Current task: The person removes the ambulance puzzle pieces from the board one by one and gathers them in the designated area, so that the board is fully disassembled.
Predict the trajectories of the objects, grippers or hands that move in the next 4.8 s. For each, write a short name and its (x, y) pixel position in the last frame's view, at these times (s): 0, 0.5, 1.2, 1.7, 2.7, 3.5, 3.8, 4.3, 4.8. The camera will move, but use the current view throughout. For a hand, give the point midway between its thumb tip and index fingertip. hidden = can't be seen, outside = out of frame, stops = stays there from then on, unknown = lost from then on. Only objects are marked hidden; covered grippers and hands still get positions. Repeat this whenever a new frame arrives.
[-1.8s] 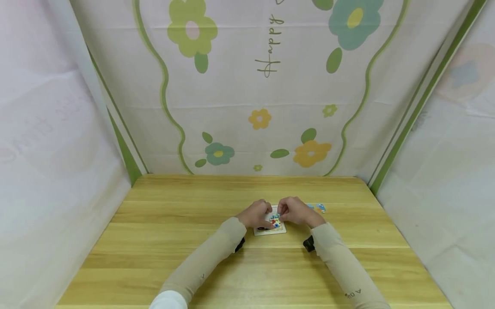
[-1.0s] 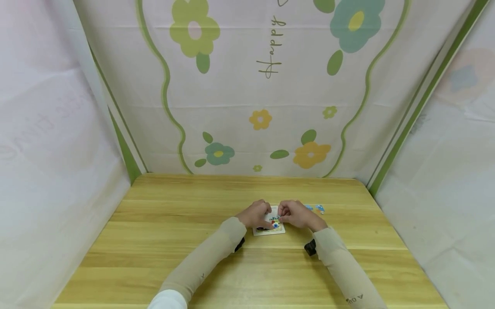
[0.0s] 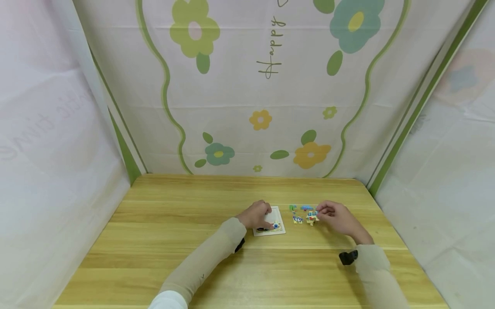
ambulance puzzle piece with blue window and red patch: (312, 215) (327, 220) stops
corner puzzle piece with dark blue and yellow stripes: (261, 230) (261, 230) (261, 230) (261, 230) (261, 230) (260, 228) (260, 226) (261, 225) (286, 220)
left hand: (273, 222) (273, 222) (273, 222) (273, 222) (258, 227) stops
right hand: (319, 215) (333, 219) (330, 219) (323, 217) (267, 221) (261, 227) (261, 226) (262, 223) (288, 218)

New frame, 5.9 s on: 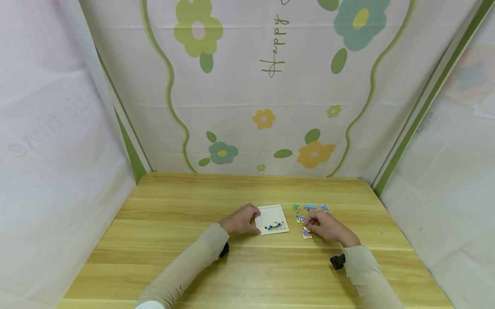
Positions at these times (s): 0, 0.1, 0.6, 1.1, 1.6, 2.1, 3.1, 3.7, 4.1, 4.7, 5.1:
edge puzzle piece with blue wheel and yellow ground: (271, 227) (271, 227) (271, 227) (271, 227) (271, 227) (272, 226) (293, 222) (319, 228) (318, 231) stops
right hand: (308, 229) (307, 228) (295, 220) (276, 226) (276, 227) (276, 228) (299, 222) (326, 228) (324, 231) (321, 228) (300, 223)

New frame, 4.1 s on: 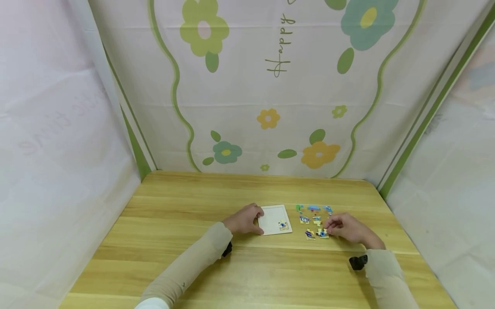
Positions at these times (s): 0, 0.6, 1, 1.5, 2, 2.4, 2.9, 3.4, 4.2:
pale corner puzzle piece with blue wheel: (283, 226) (283, 226) (283, 226) (283, 226) (283, 226) (283, 226) (284, 226) (289, 223) (332, 229)
right hand: (328, 232) (325, 230) (304, 224) (285, 222) (283, 224) (284, 225) (285, 222) (291, 221) (334, 225)

